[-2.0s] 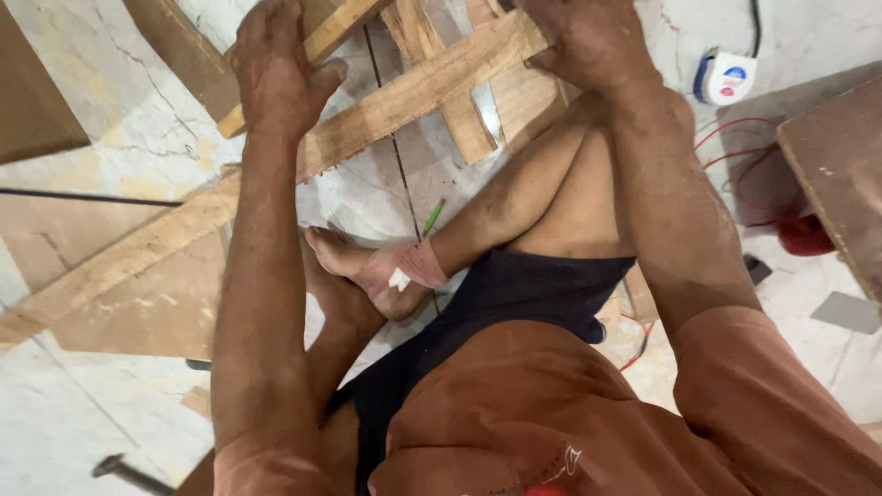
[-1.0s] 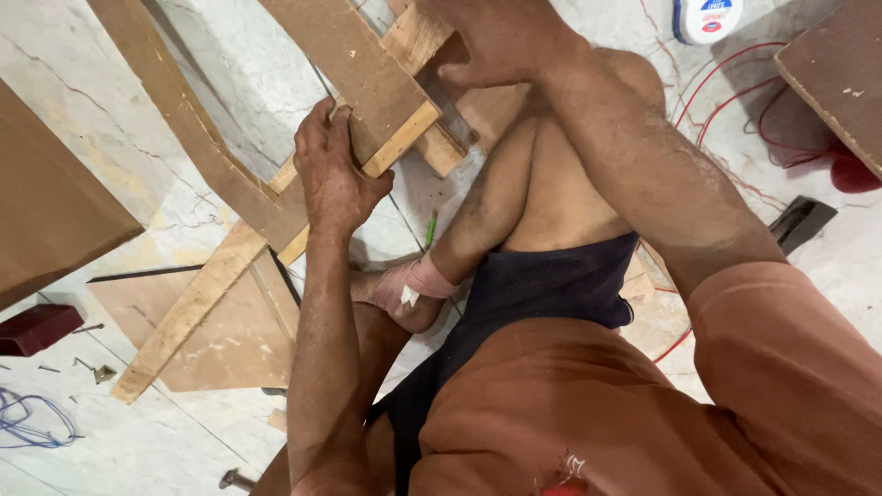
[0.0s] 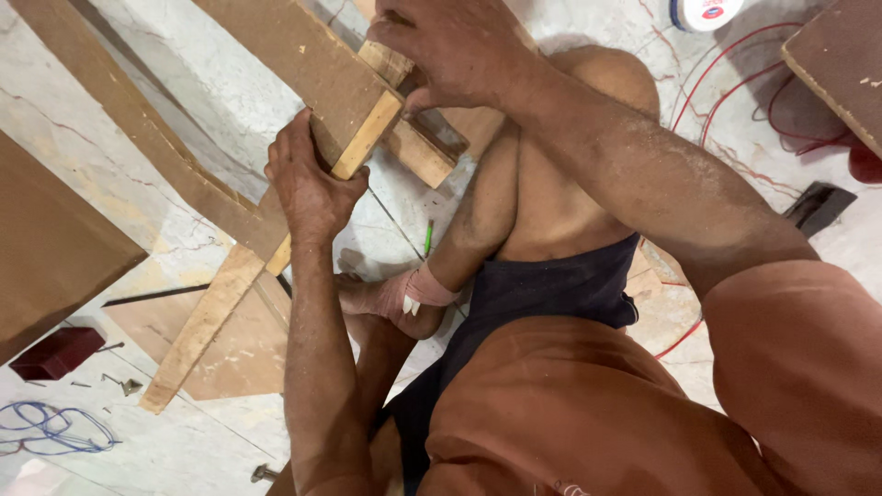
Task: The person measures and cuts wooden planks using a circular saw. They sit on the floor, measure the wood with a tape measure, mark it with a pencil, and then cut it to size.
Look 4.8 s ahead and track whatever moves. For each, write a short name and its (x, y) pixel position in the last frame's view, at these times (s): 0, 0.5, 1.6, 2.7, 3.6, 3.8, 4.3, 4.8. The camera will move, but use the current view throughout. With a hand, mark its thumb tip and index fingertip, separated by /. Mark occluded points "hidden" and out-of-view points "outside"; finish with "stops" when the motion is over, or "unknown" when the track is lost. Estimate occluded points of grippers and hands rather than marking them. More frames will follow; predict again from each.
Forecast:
brown plywood frame with pale wooden edge: (314, 72) (315, 74) (303, 54) (308, 57) (302, 42) (315, 67) (334, 38) outside
long pale wooden plank: (262, 227) (271, 210) (263, 214) (266, 205) (231, 254) stops
red circular saw with plywood base: (848, 103) (848, 103) (848, 103) (848, 103) (848, 103) (848, 103) outside outside
left hand: (366, 176)/(306, 109) (366, 172)/(303, 105) (362, 153)/(301, 98) (363, 159)/(307, 102) (361, 156)/(314, 122) (354, 153)/(312, 122) (373, 105)/(319, 71) (394, 82)/(333, 25)
right hand: (409, 113)/(374, 33) (407, 114)/(375, 35) (406, 110)/(353, 44) (409, 119)/(357, 53) (405, 97)/(363, 42) (427, 103)/(437, 57) outside outside

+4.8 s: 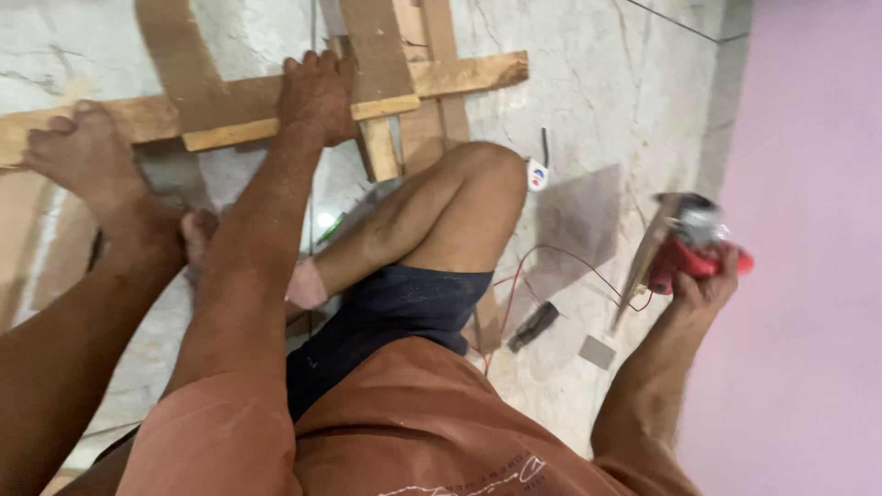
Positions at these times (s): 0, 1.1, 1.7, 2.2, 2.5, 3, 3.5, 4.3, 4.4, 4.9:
brown plywood frame with pale wooden edge: (379, 62) (387, 52) (386, 60) (390, 70) (390, 78) (391, 83) (389, 82) (387, 79) (389, 74) (379, 36)
red circular saw with plywood base: (682, 248) (490, 117) (490, 119) (482, 102) (481, 100) (479, 89) (483, 79) (471, 62) (472, 52) (536, 7)
left hand: (361, 127)/(344, 67) (355, 126)/(354, 68) (354, 125)/(354, 67) (354, 129)/(351, 70) (355, 134)/(351, 72) (345, 135)/(353, 69) (350, 136)/(352, 66) (348, 133)/(351, 64) (352, 131)/(351, 69) (356, 118)/(350, 64)
right hand: (741, 244)/(726, 239) (516, 154)/(518, 120) (509, 157)/(512, 125) (508, 138)/(504, 119) (508, 133)/(509, 125) (507, 115)/(508, 104) (507, 97)/(503, 85) (495, 42)/(493, 42) (496, 35)/(494, 33) (571, 27)/(570, 5)

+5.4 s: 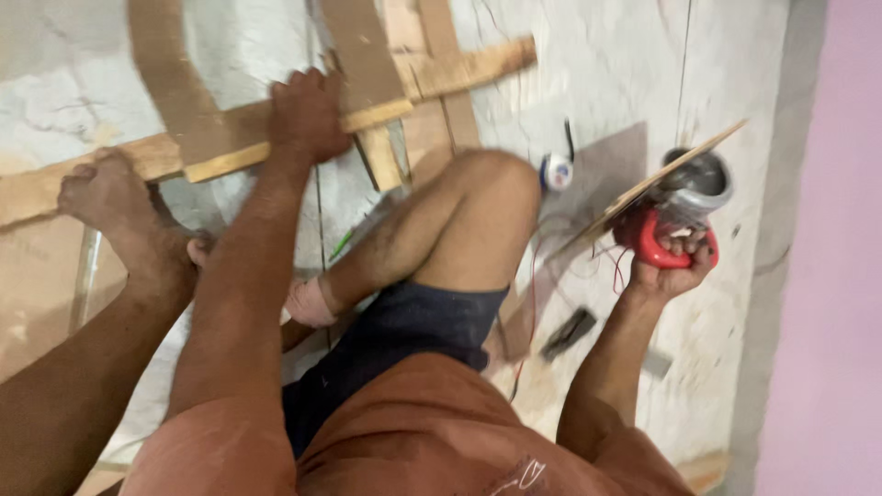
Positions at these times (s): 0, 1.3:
brown plywood frame with pale wooden edge: (365, 58) (324, 30)
red circular saw with plywood base: (668, 207) (636, 287)
left hand: (348, 135)/(333, 81) (328, 144)/(314, 79)
right hand: (709, 242)/(706, 233) (482, 126)/(492, 117)

